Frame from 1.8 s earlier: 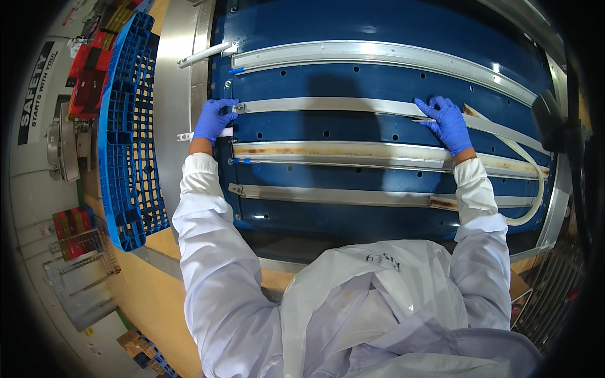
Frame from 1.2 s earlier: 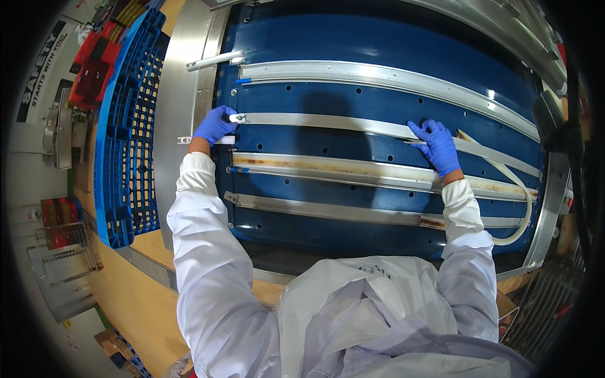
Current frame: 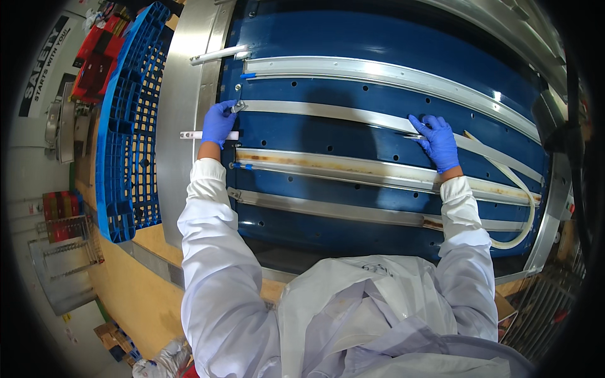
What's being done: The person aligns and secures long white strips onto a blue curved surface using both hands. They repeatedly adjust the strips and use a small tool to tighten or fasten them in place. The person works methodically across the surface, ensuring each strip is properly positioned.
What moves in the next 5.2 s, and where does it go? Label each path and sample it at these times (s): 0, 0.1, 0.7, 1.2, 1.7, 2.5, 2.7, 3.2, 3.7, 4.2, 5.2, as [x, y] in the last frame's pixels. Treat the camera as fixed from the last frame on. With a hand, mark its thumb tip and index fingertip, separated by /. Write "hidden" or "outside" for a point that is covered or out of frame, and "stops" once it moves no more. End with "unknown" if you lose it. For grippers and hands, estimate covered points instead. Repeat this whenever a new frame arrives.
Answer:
left hand: [233, 115]/[233, 102] [231, 115]/[233, 102] [226, 113]/[233, 100] [223, 114]/[233, 98] [221, 112]/[232, 97] [227, 110]/[235, 104] [228, 106]/[232, 99] [225, 109]/[234, 98] [232, 109]/[233, 102] stops

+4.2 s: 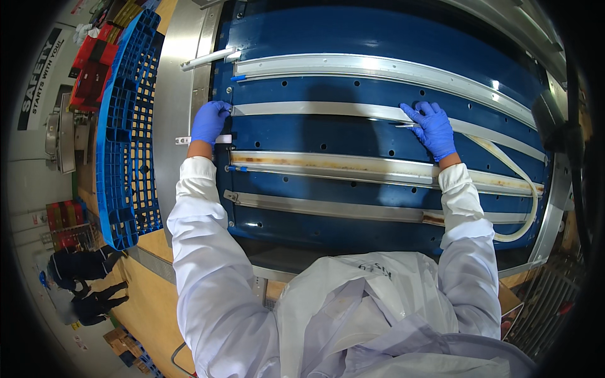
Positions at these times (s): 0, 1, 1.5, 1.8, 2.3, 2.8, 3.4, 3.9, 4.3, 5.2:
long flat white strip with end clips: [378, 112] [377, 113] [378, 112] [378, 113] [377, 113] [377, 114] [383, 109] [439, 112] [439, 112] [449, 123]
stained cream rubber gasket strip: [535, 197] [535, 197] [535, 197] [535, 197] [535, 197] [535, 197] [535, 197] [538, 212] [530, 208] [561, 215]
small metal knife: [407, 126] [407, 126] [408, 125] [407, 126] [406, 126] [406, 127] [413, 129] [522, 192] [519, 197] [537, 159]
left hand: [227, 111]/[230, 103] [227, 110]/[232, 103] [231, 109]/[232, 100] [227, 112]/[234, 104] [225, 113]/[231, 103] [229, 110]/[225, 104] [228, 109]/[222, 100] [325, 163]/[329, 148] [503, 191]/[518, 176] [511, 161]/[517, 147]
right hand: [412, 128]/[403, 105] [411, 128]/[402, 105] [410, 128]/[402, 105] [411, 128]/[402, 105] [411, 128]/[402, 105] [410, 127]/[402, 106] [412, 127]/[406, 105] [518, 192]/[522, 185] [521, 199]/[524, 192] [533, 164]/[539, 158]

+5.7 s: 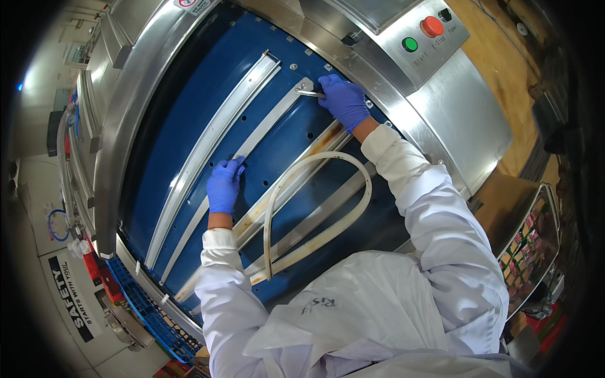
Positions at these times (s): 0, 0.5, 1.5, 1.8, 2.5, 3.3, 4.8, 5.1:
long flat white strip with end clips: [230, 169] [227, 170] [221, 180] [217, 186] [220, 179] [220, 182] [225, 178] [225, 180]
left hand: [242, 167]/[242, 158] [242, 168]/[241, 159] [305, 84]/[299, 81] [289, 82]/[286, 65] [307, 100]/[275, 68] [303, 92]/[298, 63] [303, 106]/[278, 71] [301, 105]/[272, 71]
right hand: [321, 98]/[322, 82] [321, 94]/[325, 84] [320, 99]/[320, 84] [315, 98]/[316, 83] [323, 91]/[320, 78] [317, 98]/[308, 88] [318, 98]/[304, 82] [320, 96]/[307, 82]

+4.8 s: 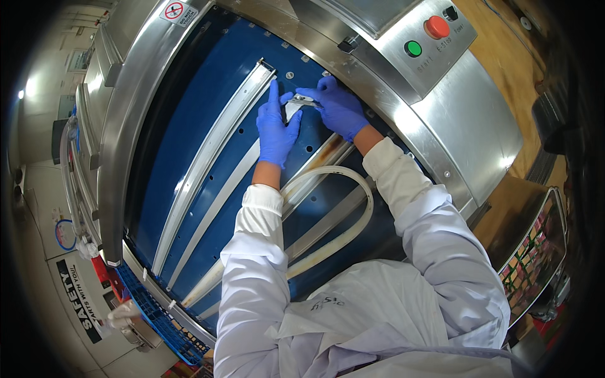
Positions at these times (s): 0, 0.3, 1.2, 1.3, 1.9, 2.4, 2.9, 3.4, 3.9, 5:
small metal knife: [307, 102] [311, 102] [305, 103] [307, 104] [302, 99] [311, 91] [314, 83] [337, 102] [348, 109] [305, 90]
left hand: [302, 115]/[274, 80] [300, 115]/[268, 81] [298, 111]/[260, 79] [300, 111]/[259, 79] [305, 110]/[263, 77] [305, 107]/[262, 78] stops
right hand: [318, 106]/[303, 90] [320, 104]/[305, 90] [323, 99]/[303, 90] [318, 99]/[300, 91] [305, 107]/[299, 87] [307, 96]/[305, 80] [312, 87]/[307, 77] [339, 106]/[336, 104] [351, 110]/[349, 106] [306, 95]/[298, 86]

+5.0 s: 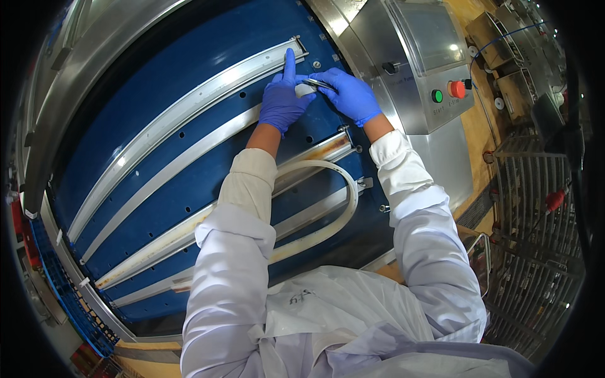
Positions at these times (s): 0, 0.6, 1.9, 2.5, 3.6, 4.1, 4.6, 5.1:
long flat white strip with end clips: [184, 159] [184, 161] [173, 151] stops
stained cream rubber gasket strip: [348, 177] [348, 177] [305, 183] [129, 288] [180, 209] [161, 232] [196, 183] [167, 213]
small metal knife: [320, 84] [312, 71] [298, 143] [218, 93] [235, 156] [267, 145] [323, 113] [360, 92]
left hand: [310, 96]/[287, 50] [313, 94]/[287, 49] [195, 261]/[187, 241] [91, 309]/[84, 306] [112, 270]/[106, 264] [108, 274]/[104, 269] [133, 283]/[125, 277] [111, 278]/[114, 276]
right hand: [319, 89]/[316, 78] [313, 80]/[321, 69] [294, 175]/[295, 139] [278, 120]/[218, 93] [235, 175]/[237, 149] [268, 155]/[268, 137] [297, 123]/[310, 116] [333, 97]/[364, 101]

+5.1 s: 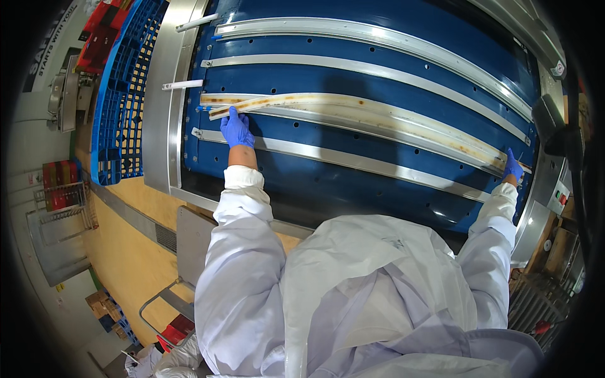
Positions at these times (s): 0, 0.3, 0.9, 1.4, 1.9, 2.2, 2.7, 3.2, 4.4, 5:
stained cream rubber gasket strip: [383, 108] [382, 109] [361, 108] [343, 102] [326, 97] [324, 97] [326, 97] [328, 98] [319, 97] [268, 136]
small metal knife: [520, 158] [519, 157] [410, 132] [210, 127] [216, 117] [220, 111] [222, 111] [225, 110] [217, 111] [187, 203]
left hand: [230, 105]/[230, 107] [229, 108]/[231, 110] [308, 137]/[297, 113] [210, 137]/[205, 124] [223, 119]/[224, 109] [215, 116]/[218, 105] [218, 117]/[222, 108] [219, 117]/[223, 108] [211, 122]/[221, 107] [187, 217]/[193, 198]
right hand: [509, 147]/[515, 165] [506, 148]/[516, 162] [297, 133]/[293, 118] [238, 112]/[228, 108] [242, 104]/[231, 100] [237, 105]/[231, 98] [239, 105]/[231, 100] [238, 104]/[234, 101] [235, 101]/[231, 91] [167, 161]/[172, 167]

